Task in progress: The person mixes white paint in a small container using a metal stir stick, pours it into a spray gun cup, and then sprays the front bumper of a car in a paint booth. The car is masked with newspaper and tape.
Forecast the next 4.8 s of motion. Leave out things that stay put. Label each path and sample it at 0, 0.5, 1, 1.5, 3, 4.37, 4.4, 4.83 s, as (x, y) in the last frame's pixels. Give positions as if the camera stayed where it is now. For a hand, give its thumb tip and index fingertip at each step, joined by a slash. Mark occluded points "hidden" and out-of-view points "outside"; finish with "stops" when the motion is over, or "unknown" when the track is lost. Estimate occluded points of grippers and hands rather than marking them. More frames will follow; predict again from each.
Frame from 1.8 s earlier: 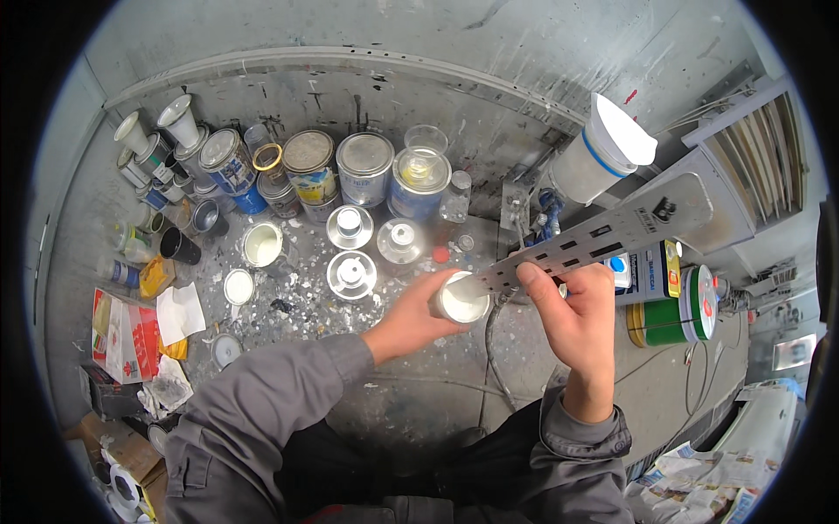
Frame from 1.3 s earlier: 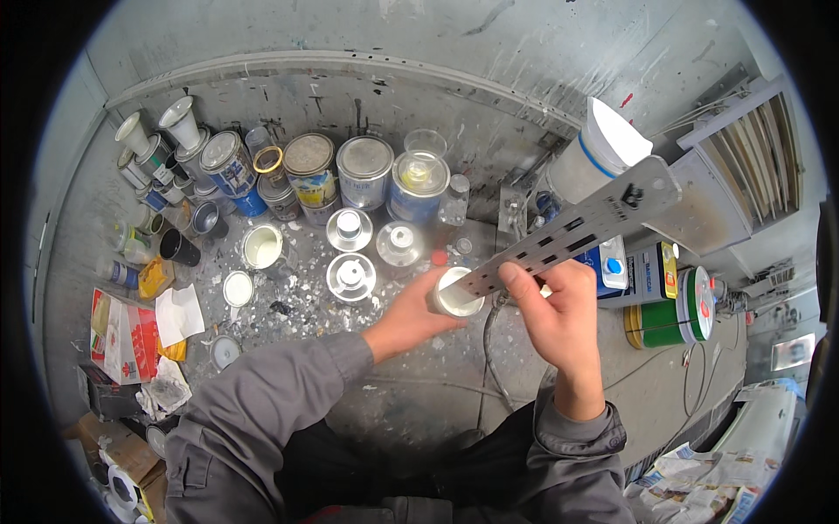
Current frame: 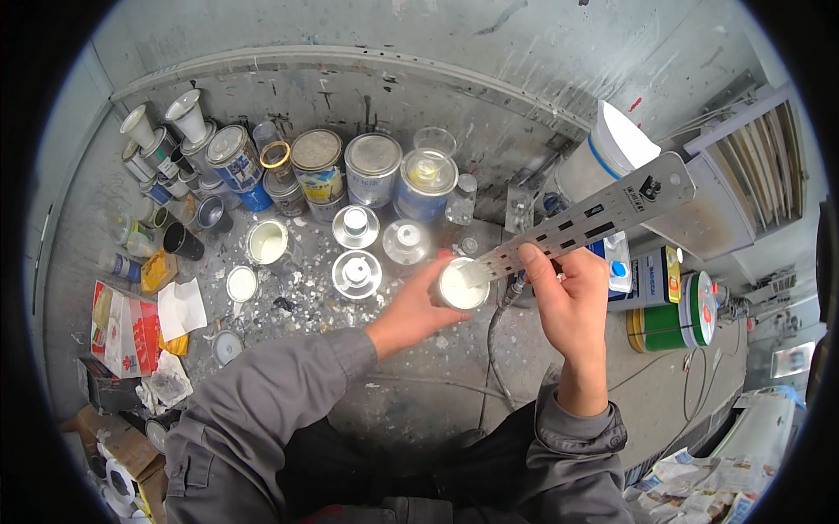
perforated metal stir stick: (577, 224) (580, 223) (575, 222) (572, 222) (575, 220) (558, 223) stops
right hand: (525, 254)/(525, 246) (525, 252)/(524, 246) (520, 252)/(519, 246) (516, 254)/(515, 248) (517, 252)/(519, 245) (506, 261)/(505, 256) stops

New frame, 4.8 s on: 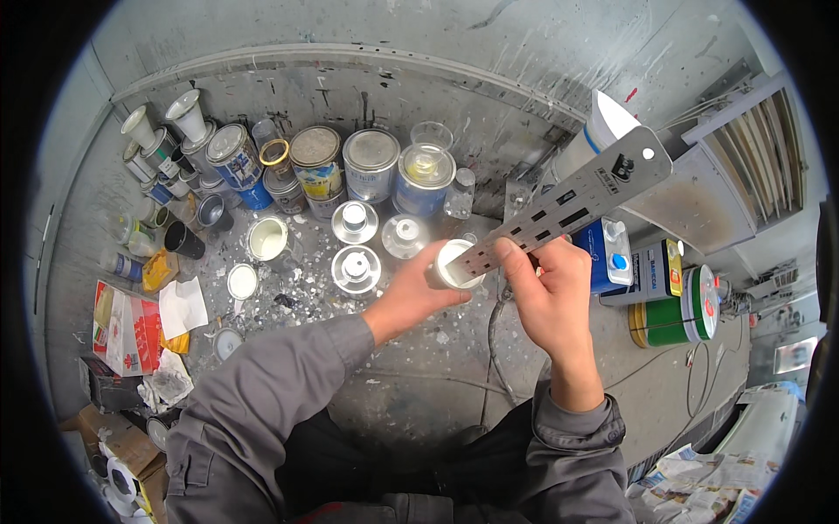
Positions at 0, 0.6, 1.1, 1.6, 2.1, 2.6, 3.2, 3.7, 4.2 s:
perforated metal stir stick: (558, 210) (562, 205) (564, 204) (587, 210) (552, 209) (585, 224) (562, 248) (576, 211) (579, 207)
right hand: (505, 246)/(505, 240) (506, 243)/(507, 237) (508, 243)/(507, 237) (529, 236)/(529, 231) (493, 250)/(491, 242) (526, 245)/(519, 237) (506, 271)/(496, 259) (523, 244)/(521, 236) (520, 242)/(519, 232)

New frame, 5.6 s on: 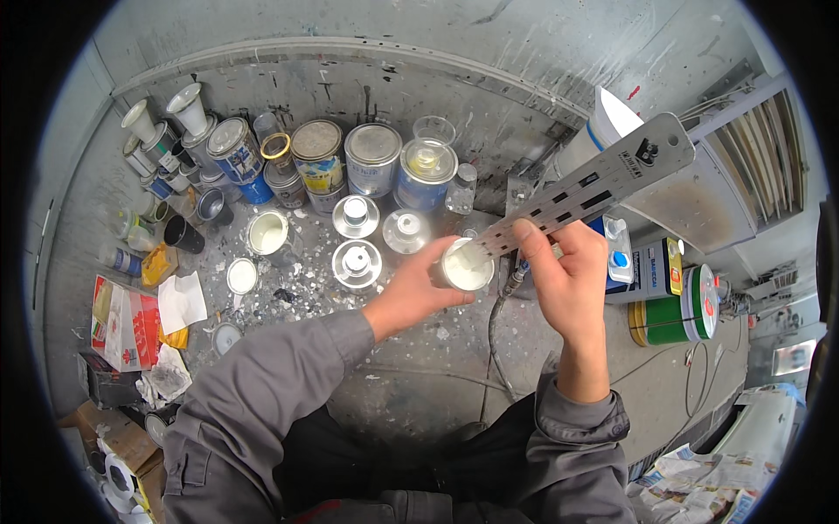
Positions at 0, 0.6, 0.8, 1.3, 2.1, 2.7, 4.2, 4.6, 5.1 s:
small plastic mixing cup: (465, 265) (462, 257) (460, 257) (462, 258) (460, 256) (460, 256) (456, 249) (460, 252) (463, 256)
perforated metal stir stick: (577, 193) (581, 192) (569, 198) (568, 199) (575, 194) (579, 195) (569, 236) (586, 205) (583, 201)
right hand: (520, 231)/(518, 222) (527, 226)/(528, 222) (511, 235)/(511, 232) (509, 239)/(507, 233) (517, 236)/(517, 232) (523, 233)/(523, 231) (508, 256)/(498, 246) (536, 230)/(533, 227) (527, 229)/(527, 218)

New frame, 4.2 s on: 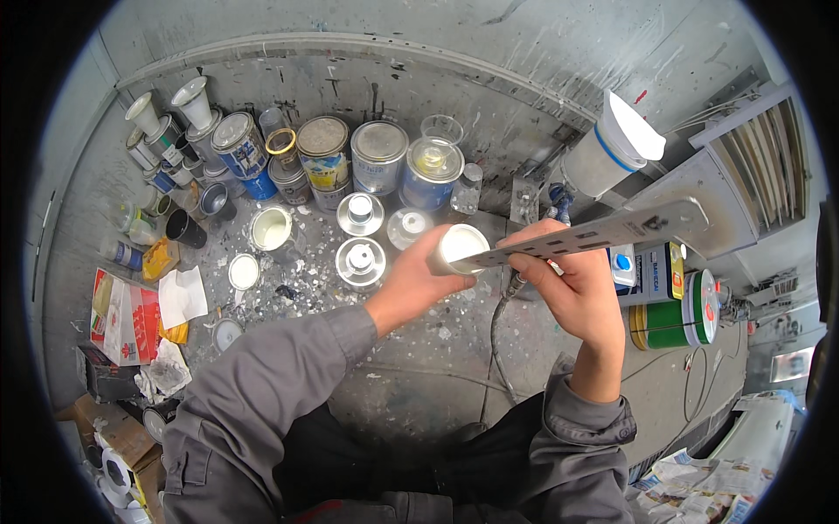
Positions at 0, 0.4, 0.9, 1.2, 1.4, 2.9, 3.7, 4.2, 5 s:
small plastic mixing cup: (461, 249) (466, 252) (469, 255) (466, 256) (468, 255) (466, 255) (458, 242) (443, 225) (474, 230)
perforated metal stir stick: (577, 237) (593, 207) (591, 203) (580, 201) (593, 202) (588, 202) (584, 209) (604, 210) (674, 232)
left hand: (470, 284)/(459, 229) (474, 284)/(461, 228) (478, 289)/(465, 233) (477, 288)/(464, 233) (478, 289)/(465, 233) (476, 287)/(462, 231) (463, 275)/(447, 221) (459, 254)/(439, 207) (484, 260)/(465, 209)
right hand: (516, 256)/(506, 246) (544, 231)/(540, 228) (535, 230)/(535, 219) (520, 239)/(519, 228) (535, 231)/(534, 221) (527, 234)/(528, 228) (528, 226)/(527, 227) (595, 212)/(579, 213) (672, 234)/(661, 211)

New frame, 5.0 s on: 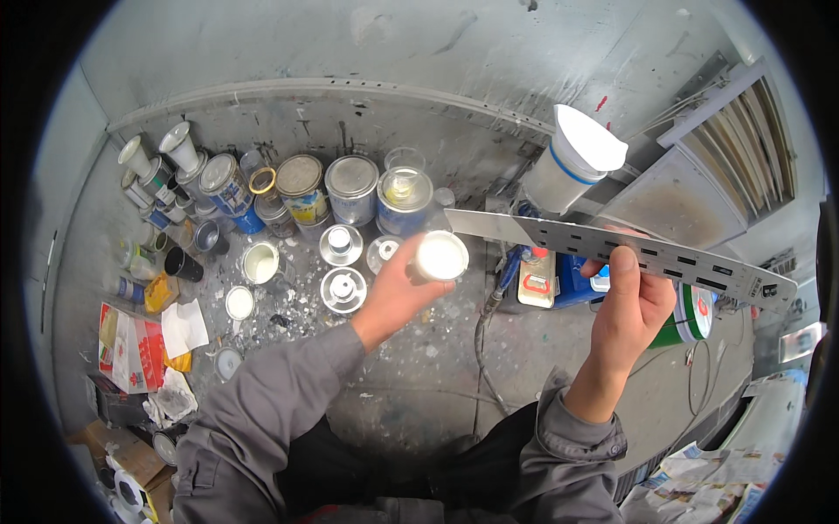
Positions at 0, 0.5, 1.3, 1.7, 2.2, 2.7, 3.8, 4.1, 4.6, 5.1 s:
small plastic mixing cup: (439, 257) (487, 202) (535, 100) (540, 98) (551, 97) (598, 106) (568, 84) (396, 63) (338, 169) (352, 168)
perforated metal stir stick: (621, 249) (694, 206) (722, 196) (712, 192) (711, 194) (710, 194) (705, 185) (706, 187) (711, 182) (722, 189)
left hand: (449, 285)/(431, 236) (498, 238)/(471, 179) (550, 128)/(525, 78) (548, 128)/(535, 71) (542, 119)/(564, 75) (584, 110)/(621, 107) (564, 105)/(570, 61) (427, 78)/(399, 62) (355, 183)/(341, 167) (487, 164)/(499, 126)
right hand: (618, 252)/(608, 229) (695, 208)/(677, 189) (711, 180)/(696, 176) (695, 175)/(680, 179) (694, 176)/(681, 177) (695, 175)/(679, 179) (688, 172)/(675, 172) (693, 175)/(678, 175) (715, 181)/(701, 185) (710, 179)/(698, 176)

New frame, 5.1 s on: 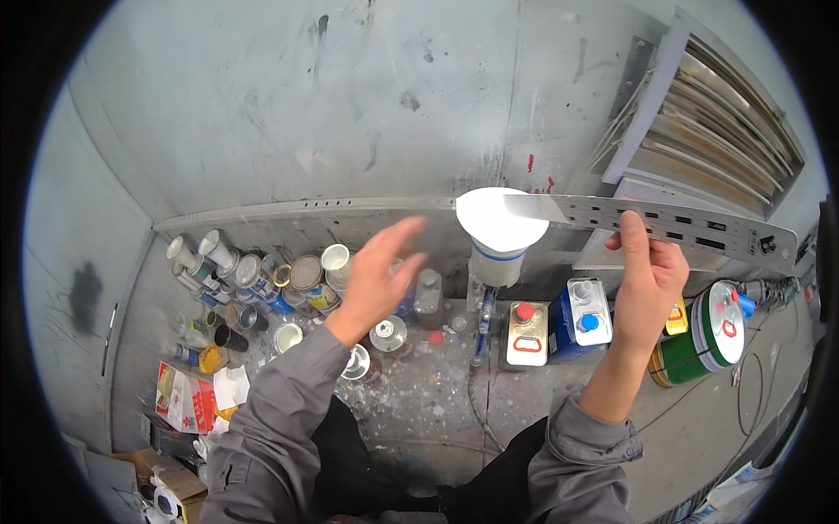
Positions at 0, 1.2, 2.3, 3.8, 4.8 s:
perforated metal stir stick: (652, 223) (651, 226) (626, 226) (555, 165) (542, 158)
white paper cone paint strainer: (502, 220) (477, 189) (331, 248) stops
left hand: (416, 260)/(416, 227) (438, 221)/(437, 216) (312, 278)/(302, 258) (330, 359)/(336, 358) (335, 355)/(341, 355)
right hand: (627, 219)/(618, 217) (633, 221)/(623, 252) (619, 218)/(611, 243) (533, 194)/(546, 211) (523, 191)/(539, 206)

